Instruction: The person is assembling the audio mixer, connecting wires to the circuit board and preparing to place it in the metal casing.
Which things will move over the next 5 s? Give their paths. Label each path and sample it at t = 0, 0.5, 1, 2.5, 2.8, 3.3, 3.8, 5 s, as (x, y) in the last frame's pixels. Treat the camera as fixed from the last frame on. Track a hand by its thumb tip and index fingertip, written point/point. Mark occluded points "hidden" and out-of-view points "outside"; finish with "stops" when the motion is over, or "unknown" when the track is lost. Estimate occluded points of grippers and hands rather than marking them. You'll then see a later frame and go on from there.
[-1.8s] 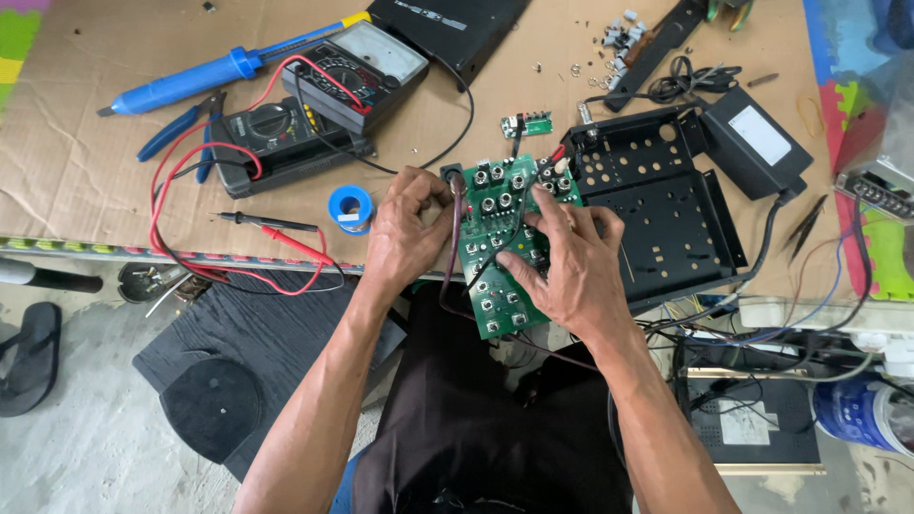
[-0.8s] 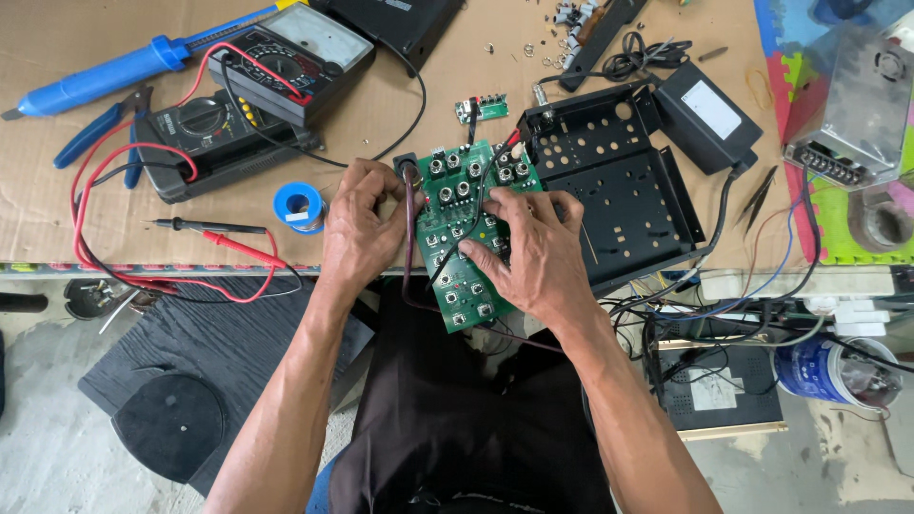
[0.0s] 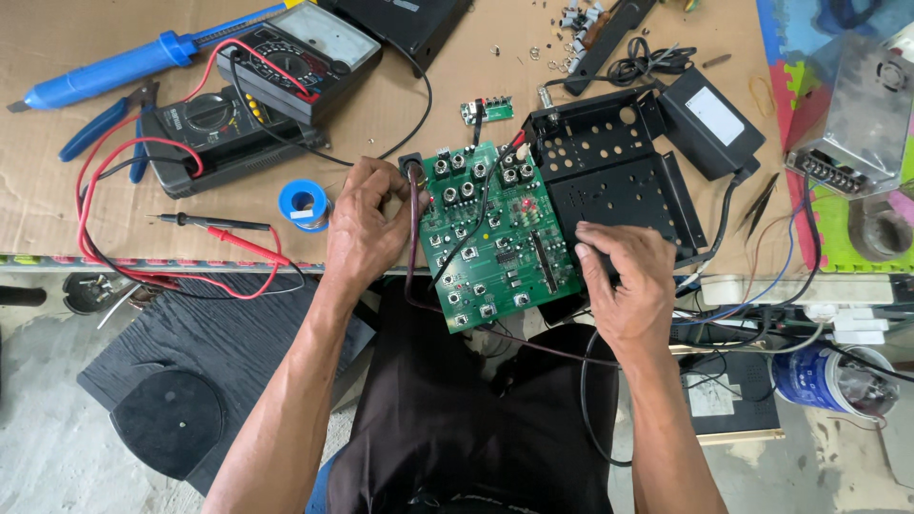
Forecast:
black perforated metal casing: (614, 186) (614, 186) (614, 186) (614, 186) (614, 186) (614, 186) (614, 186) (628, 169)
left hand: (426, 194)/(406, 201) (425, 195)/(405, 200) (423, 195)/(405, 201) (428, 190)/(409, 198) (430, 191)/(412, 198) (421, 205)/(407, 205) (425, 200)/(395, 174) (471, 202)/(444, 141)
right hand: (580, 246)/(576, 234) (529, 294)/(533, 285) (517, 303)/(521, 301) (512, 294)/(516, 276) (511, 288)/(512, 273) (508, 323)/(516, 295) (573, 313)/(589, 302) (686, 234)/(691, 229)

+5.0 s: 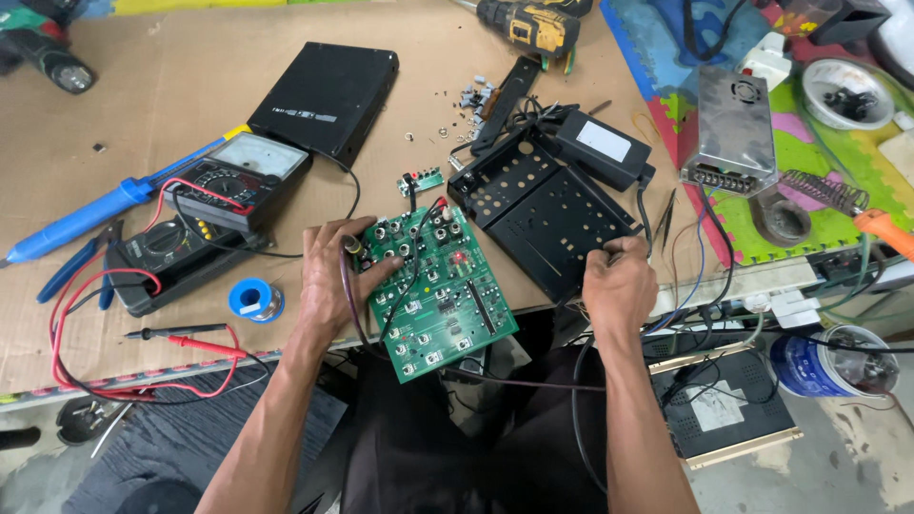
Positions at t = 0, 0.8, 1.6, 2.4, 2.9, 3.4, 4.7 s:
right hand: (606, 257)/(610, 251) (603, 259)/(609, 257) (476, 331)/(469, 319) (450, 343)/(461, 342) (457, 345)/(455, 338) (395, 372)/(400, 364) (376, 294)/(389, 293)

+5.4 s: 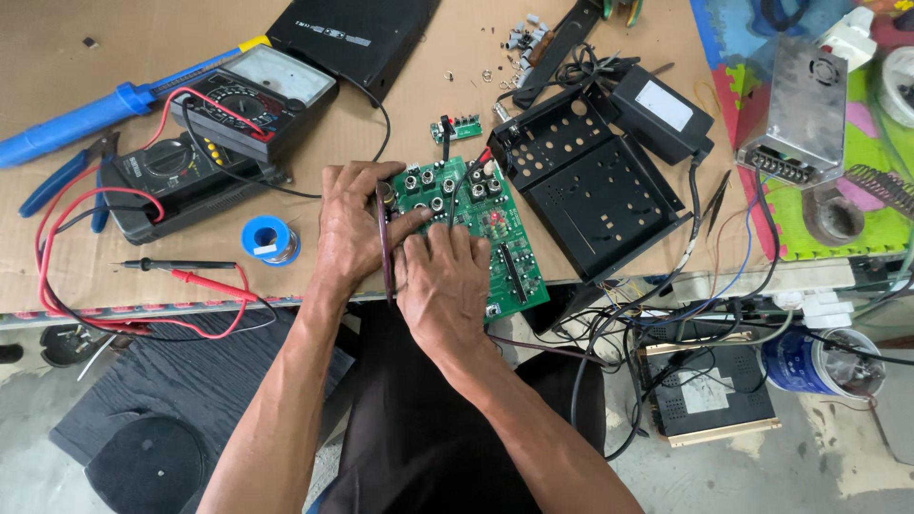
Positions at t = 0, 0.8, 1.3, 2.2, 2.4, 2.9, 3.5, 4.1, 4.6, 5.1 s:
right hand: (401, 246)/(416, 261) (398, 249)/(414, 259) (399, 249)/(413, 260) (402, 254)/(413, 260) (401, 255)/(413, 259) (511, 278)/(507, 257) (448, 309)/(453, 297) (447, 300)/(450, 303) (434, 303)/(455, 296) (435, 320)/(460, 319)

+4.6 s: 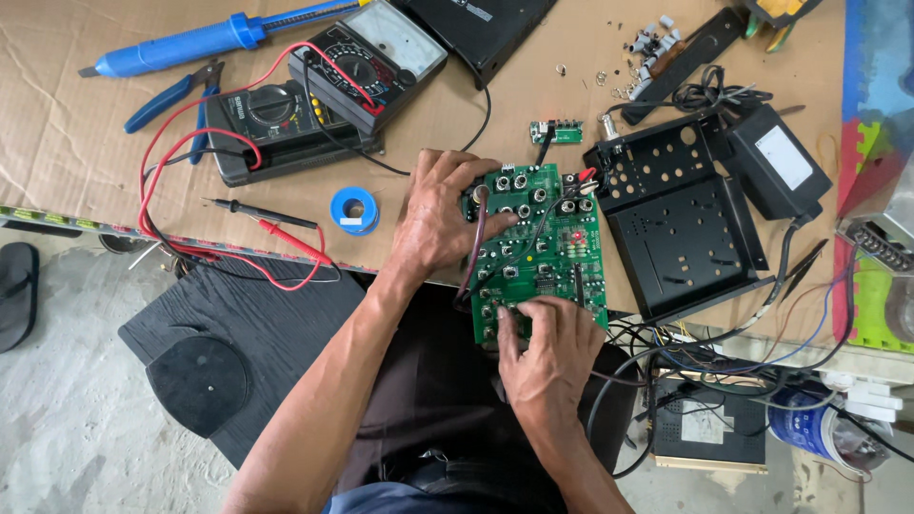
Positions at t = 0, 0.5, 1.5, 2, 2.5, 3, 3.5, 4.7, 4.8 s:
right hand: (500, 311)/(523, 310) (498, 327)/(521, 332) (509, 338)/(512, 323) (503, 316)/(525, 307) (508, 303)/(526, 305) (505, 267)/(522, 270) (510, 271)/(510, 265) (507, 245)/(519, 245) (506, 246)/(515, 243)

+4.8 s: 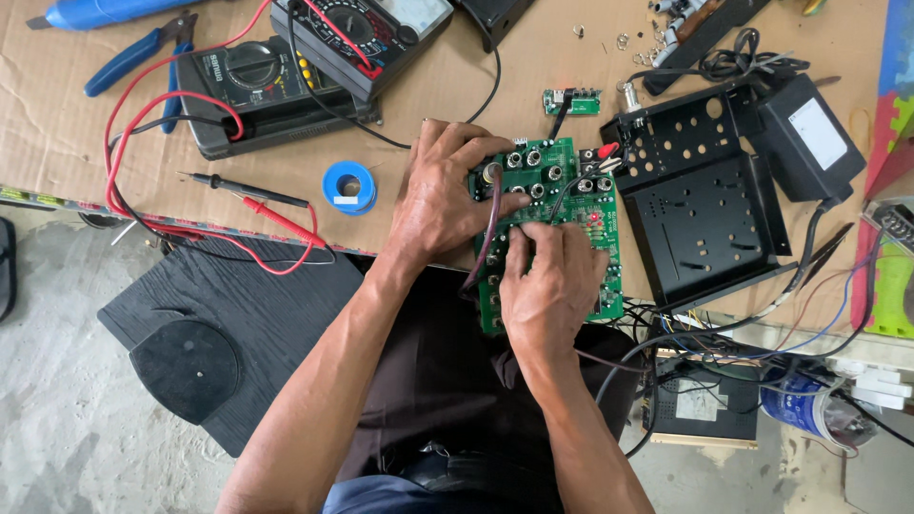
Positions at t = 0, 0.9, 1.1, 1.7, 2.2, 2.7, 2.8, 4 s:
right hand: (515, 230)/(526, 227) (518, 231)/(525, 229) (519, 232)/(524, 230) (524, 233)/(531, 226) (627, 310)/(633, 293) (532, 339)/(544, 318) (526, 338)/(541, 315) (489, 324)/(499, 318)

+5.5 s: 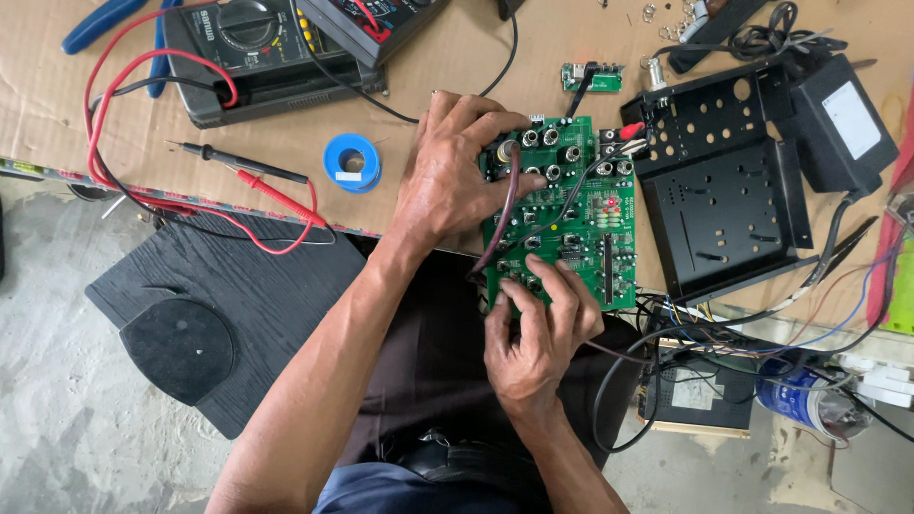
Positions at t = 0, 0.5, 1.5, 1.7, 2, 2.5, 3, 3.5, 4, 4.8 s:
right hand: (509, 284)/(503, 284) (511, 283)/(510, 298) (502, 258)/(517, 275) (504, 262)/(509, 271) (508, 267)/(508, 270) (510, 268)/(505, 271) (511, 267)/(510, 277) (497, 256)/(523, 253) (506, 238)/(516, 253) (507, 245)/(503, 247)

